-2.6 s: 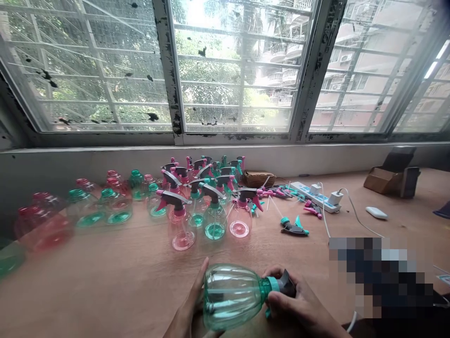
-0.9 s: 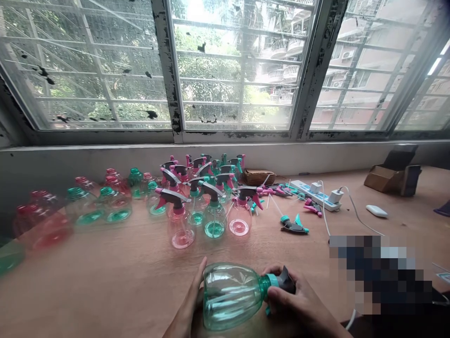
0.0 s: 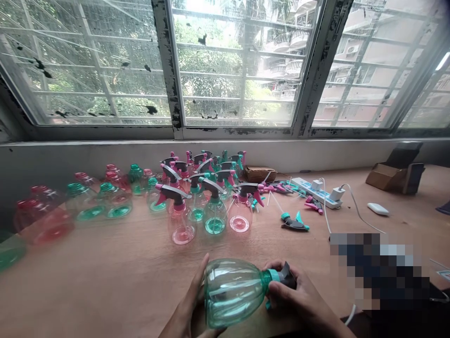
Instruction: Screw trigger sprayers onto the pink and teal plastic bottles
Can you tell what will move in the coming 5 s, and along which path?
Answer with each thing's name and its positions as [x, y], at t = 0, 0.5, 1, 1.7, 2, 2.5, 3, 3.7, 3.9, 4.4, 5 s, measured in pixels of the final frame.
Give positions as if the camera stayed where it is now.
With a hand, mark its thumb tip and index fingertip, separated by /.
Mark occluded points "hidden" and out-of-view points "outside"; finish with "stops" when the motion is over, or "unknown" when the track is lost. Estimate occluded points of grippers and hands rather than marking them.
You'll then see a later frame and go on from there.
left hand: [224, 320]/[206, 255] [221, 321]/[207, 258] [219, 331]/[208, 258] [221, 336]/[209, 259] [217, 337]/[212, 259] [215, 337]/[210, 261] [216, 337]/[210, 261] [219, 322]/[209, 260] [219, 330]/[206, 259] [222, 324]/[206, 257] [219, 323]/[209, 257]

